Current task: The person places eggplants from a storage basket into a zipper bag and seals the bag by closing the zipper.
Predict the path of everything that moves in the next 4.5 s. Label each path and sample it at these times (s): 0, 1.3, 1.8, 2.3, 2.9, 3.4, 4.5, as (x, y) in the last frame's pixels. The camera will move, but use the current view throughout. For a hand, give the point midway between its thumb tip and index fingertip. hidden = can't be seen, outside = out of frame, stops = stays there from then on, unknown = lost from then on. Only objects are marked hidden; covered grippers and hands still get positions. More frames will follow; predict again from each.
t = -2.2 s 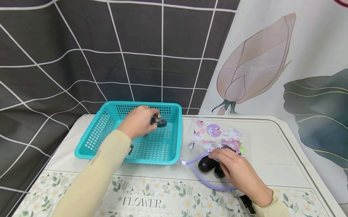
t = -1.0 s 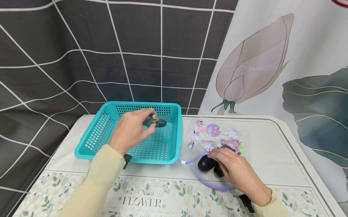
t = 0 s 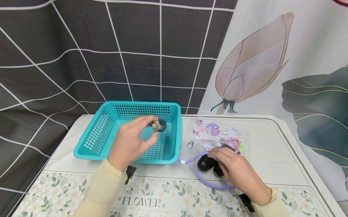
short purple eggplant with pale stem: (160, 125) (174, 140) (181, 146) (186, 153) (194, 161) (198, 169) (203, 173)
left hand: (159, 126) (170, 145) (174, 154) (179, 163) (187, 172) (189, 182) (198, 187)

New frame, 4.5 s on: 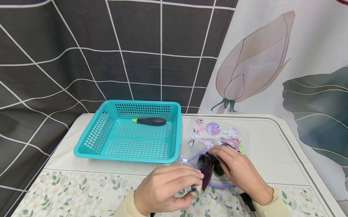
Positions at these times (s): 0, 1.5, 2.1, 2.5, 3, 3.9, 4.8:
short purple eggplant with pale stem: (203, 172) (201, 167) (200, 164) (200, 164) (202, 164) (204, 161) (204, 159)
left hand: (198, 186) (201, 180) (202, 178) (203, 178) (205, 178) (205, 176) (208, 175)

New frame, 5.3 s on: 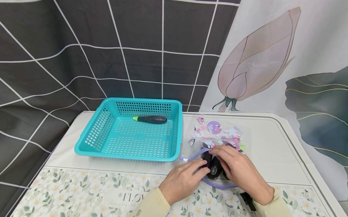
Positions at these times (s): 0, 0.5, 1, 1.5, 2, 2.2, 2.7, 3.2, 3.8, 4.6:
short purple eggplant with pale stem: (207, 158) (207, 158) (208, 157) (208, 157) (209, 157) (209, 156) (210, 155) (211, 152) (211, 152) (209, 155)
left hand: (208, 174) (208, 174) (208, 174) (208, 173) (210, 173) (210, 172) (211, 170) (214, 167) (215, 166) (214, 172)

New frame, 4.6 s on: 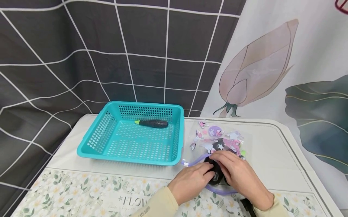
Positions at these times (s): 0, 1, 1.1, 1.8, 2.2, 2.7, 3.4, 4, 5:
left hand: (215, 177) (196, 161) (192, 156) (177, 141) (169, 135) (164, 132) (159, 128) (153, 126) (144, 124)

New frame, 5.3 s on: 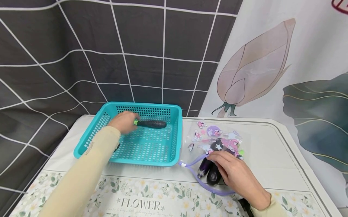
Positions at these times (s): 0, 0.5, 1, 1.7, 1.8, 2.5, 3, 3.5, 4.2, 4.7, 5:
left hand: (139, 123) (139, 121) (137, 123) (137, 124) (137, 124) (136, 127) (136, 131) (137, 134) (137, 133) (140, 134) (141, 134)

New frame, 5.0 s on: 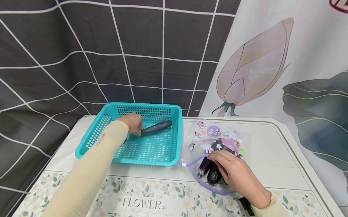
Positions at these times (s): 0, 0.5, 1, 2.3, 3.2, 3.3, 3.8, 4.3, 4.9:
long dark eggplant with green stem: (156, 127) (158, 127) (159, 128) (163, 125) (169, 135) (170, 136) (174, 141) (179, 150) (184, 159)
left hand: (142, 134) (143, 134) (144, 135) (147, 136) (152, 147) (152, 148) (155, 156) (159, 163) (162, 170)

